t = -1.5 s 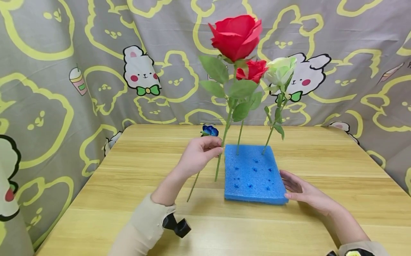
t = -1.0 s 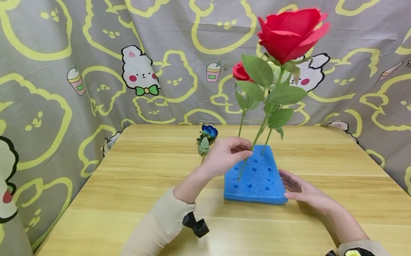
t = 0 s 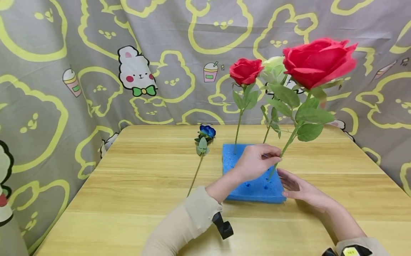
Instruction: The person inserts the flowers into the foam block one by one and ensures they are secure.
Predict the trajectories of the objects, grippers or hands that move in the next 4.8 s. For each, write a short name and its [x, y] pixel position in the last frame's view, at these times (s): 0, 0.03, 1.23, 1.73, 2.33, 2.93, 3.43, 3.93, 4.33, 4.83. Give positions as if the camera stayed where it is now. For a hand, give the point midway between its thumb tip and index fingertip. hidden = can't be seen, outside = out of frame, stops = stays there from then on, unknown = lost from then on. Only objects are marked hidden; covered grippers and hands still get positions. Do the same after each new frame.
large red rose: [303, 112] [303, 113] [297, 119] [297, 122] [294, 122] [296, 121] [301, 121] stops
left hand: [283, 158] [283, 158] [280, 160] [280, 162] [278, 162] [278, 163] [279, 165] [267, 162] [244, 156] [215, 153]

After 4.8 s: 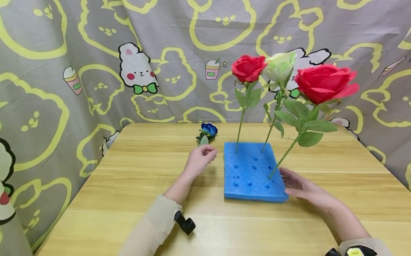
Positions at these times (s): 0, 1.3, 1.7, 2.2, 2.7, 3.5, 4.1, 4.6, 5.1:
blue rose: [205, 142] [203, 152] [205, 153] [204, 154] [207, 156] [209, 139] [213, 132] [232, 132] [242, 124]
left hand: [217, 152] [201, 164] [201, 166] [201, 168] [203, 171] [206, 162] [213, 159] [226, 160] [239, 154]

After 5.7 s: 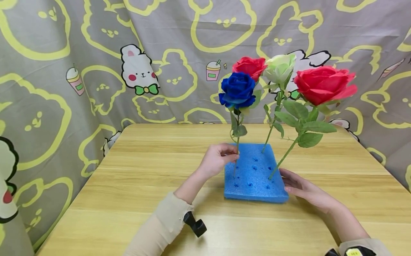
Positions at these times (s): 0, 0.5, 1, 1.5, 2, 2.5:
blue rose: [238, 126] [241, 129] [241, 130] [245, 133] [245, 133] hidden

